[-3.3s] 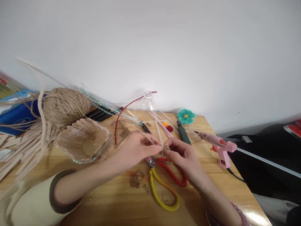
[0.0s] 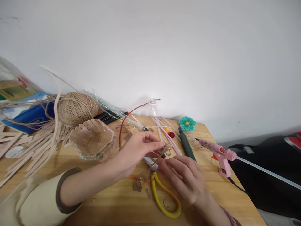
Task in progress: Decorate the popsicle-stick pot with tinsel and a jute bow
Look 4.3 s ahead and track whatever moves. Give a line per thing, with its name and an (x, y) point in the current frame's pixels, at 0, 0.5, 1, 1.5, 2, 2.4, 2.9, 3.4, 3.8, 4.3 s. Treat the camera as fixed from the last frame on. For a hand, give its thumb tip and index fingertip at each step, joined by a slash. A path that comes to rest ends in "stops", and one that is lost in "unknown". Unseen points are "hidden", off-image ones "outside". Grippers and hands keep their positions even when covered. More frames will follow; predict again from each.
left hand: (168, 143)/(160, 145) (167, 144)/(161, 144) (166, 146)/(160, 144) (166, 145)/(165, 143) (163, 133)/(171, 144) (167, 152)/(168, 146) (167, 149)/(164, 143) (167, 149)/(164, 142) (166, 149)/(163, 143) (164, 152)/(163, 146)
right hand: (169, 169)/(159, 163) (173, 167)/(164, 164) (175, 154)/(171, 152) (174, 152)/(170, 148) (175, 152)/(170, 151) (172, 154)/(167, 151) (173, 153)/(172, 158) (170, 149)/(170, 155) (177, 148)/(174, 153) (165, 150)/(166, 156)

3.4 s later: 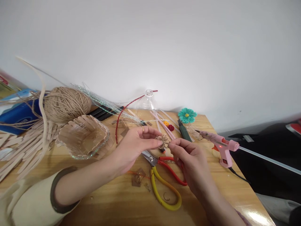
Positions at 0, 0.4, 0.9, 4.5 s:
left hand: (165, 143)/(162, 136) (164, 143)/(160, 136) (162, 146)/(161, 140) (168, 148)/(162, 142)
right hand: (168, 143)/(169, 149) (176, 141)/(173, 147) (163, 145)/(164, 150) unknown

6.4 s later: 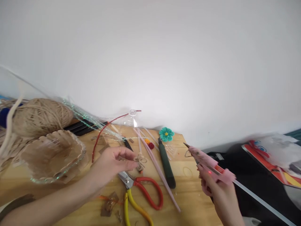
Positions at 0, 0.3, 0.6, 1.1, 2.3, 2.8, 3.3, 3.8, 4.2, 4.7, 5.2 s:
small jute twine bow: (141, 161) (142, 163) (141, 164) (142, 167) (137, 166) (136, 164) (136, 161) (136, 160) (139, 161) (138, 161) (143, 156)
pink hot glue gun: (212, 169) (197, 167) (194, 165) stops
left hand: (140, 163)/(136, 158) (141, 163)/(136, 160) (142, 165)/(136, 161) (141, 168)/(137, 162) (135, 170)/(134, 164) (134, 163)/(133, 159) (135, 161)/(133, 159) (135, 160)/(133, 158) (138, 164)/(136, 157) (136, 164)/(133, 160) (129, 147)/(132, 146)
right hand: (198, 167)/(198, 168) (188, 167)/(189, 169) (187, 166)/(188, 166) (165, 193)/(166, 182) (136, 167)/(137, 174) (139, 161)/(138, 166) (139, 162)/(140, 167) (139, 163)/(141, 169) (141, 160)/(143, 166) (140, 161)/(139, 163) (145, 155)/(147, 161)

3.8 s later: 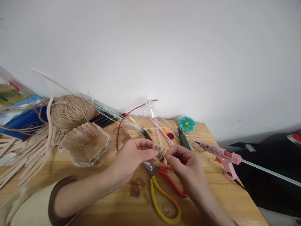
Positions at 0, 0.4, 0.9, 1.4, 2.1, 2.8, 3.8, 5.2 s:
small jute twine bow: (160, 152) (164, 153) (163, 153) (168, 147) (160, 151) (161, 145) (159, 150) (160, 155)
left hand: (160, 152)/(157, 149) (164, 156)/(160, 148) (162, 155)/(158, 152) (152, 139)/(154, 137) (161, 154)/(158, 149) (159, 145)/(160, 146) (156, 145)/(160, 149) (160, 154)/(156, 152)
right hand: (164, 155)/(167, 160) (166, 152)/(168, 157) (165, 153)/(163, 154) (170, 147)/(172, 153) (171, 145)/(167, 144) (173, 148)/(171, 141) (167, 154)/(160, 154) (167, 153)/(167, 160)

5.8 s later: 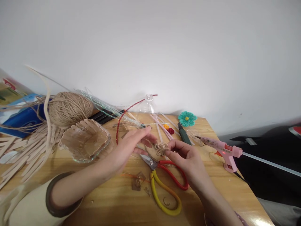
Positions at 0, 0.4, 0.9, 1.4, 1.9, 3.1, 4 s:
small jute twine bow: (161, 149) (158, 155) (160, 152) (162, 154) (159, 154) (161, 148) (159, 146)
left hand: (152, 129)/(157, 140) (159, 154)/(158, 155) (160, 152)/(159, 150) (161, 154)/(159, 152) (159, 145)/(159, 149) (161, 150)/(158, 144) (160, 148)/(157, 143)
right hand: (164, 151)/(166, 154) (160, 156)/(162, 160) (174, 149)/(173, 151) (168, 154)/(168, 157) (168, 153)/(167, 157) (166, 155)/(165, 156) (237, 167)/(241, 160)

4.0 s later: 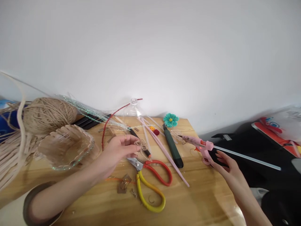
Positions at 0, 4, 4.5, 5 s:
small jute twine bow: (142, 146) (150, 145) (150, 145) (150, 143)
pink hot glue gun: (201, 146) (215, 149) (200, 147) (199, 145)
left hand: (143, 147)/(141, 143) (148, 143)/(147, 145) stops
right hand: (210, 159)/(214, 152) (201, 148)/(200, 150) (192, 147)/(194, 151) (196, 166)/(198, 164)

